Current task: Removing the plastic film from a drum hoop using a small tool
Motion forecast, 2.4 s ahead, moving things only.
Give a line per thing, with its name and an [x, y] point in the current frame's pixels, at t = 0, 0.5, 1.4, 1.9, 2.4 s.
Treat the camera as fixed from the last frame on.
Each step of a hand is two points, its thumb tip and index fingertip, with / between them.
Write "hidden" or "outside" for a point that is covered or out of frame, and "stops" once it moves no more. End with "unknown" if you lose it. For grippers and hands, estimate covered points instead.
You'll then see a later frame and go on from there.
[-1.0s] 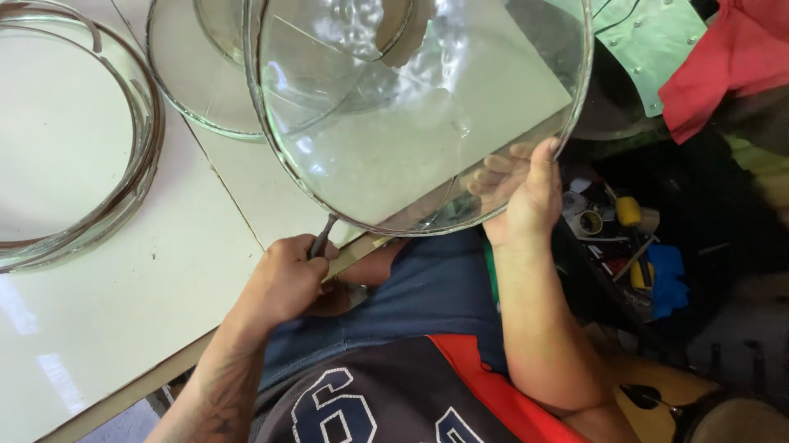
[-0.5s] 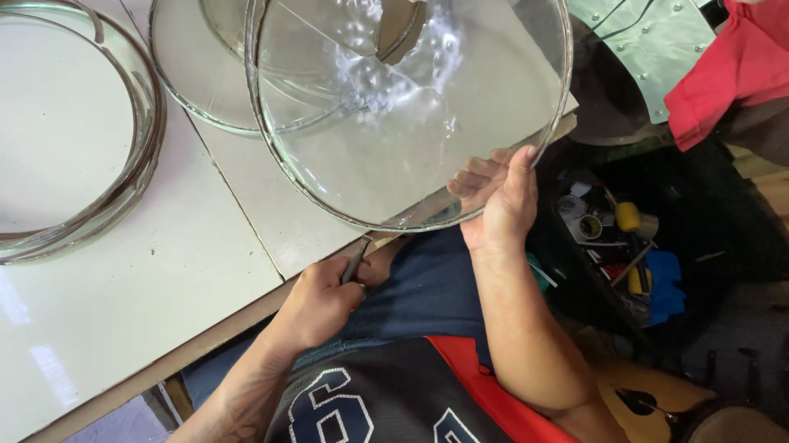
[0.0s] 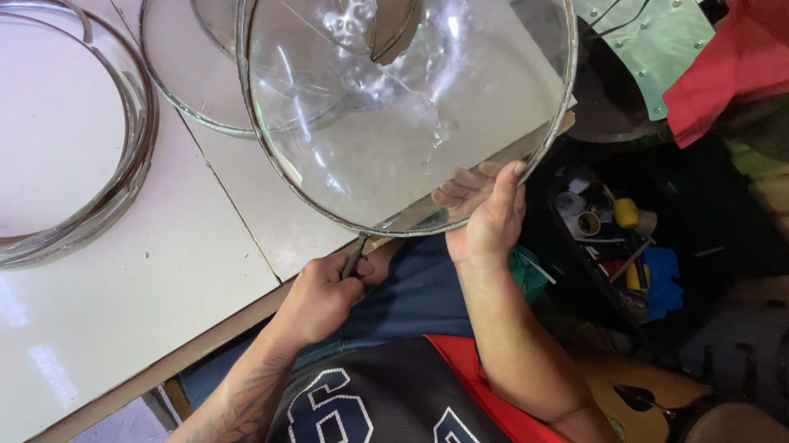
drum hoop with torn clear plastic film: [407, 74] [406, 70] [405, 70] [382, 56] [384, 59]
small dark metal pliers: [353, 258] [349, 253] [339, 248] [315, 243] [313, 245]
left hand: [359, 288]/[372, 279] [353, 280]/[357, 288] [338, 276]/[347, 278] [318, 262]/[323, 269] [317, 258]/[304, 279]
right hand: [522, 163]/[485, 168] [515, 179]/[474, 183] [500, 212]/[453, 210] [543, 147]/[499, 157] [538, 125]/[493, 143]

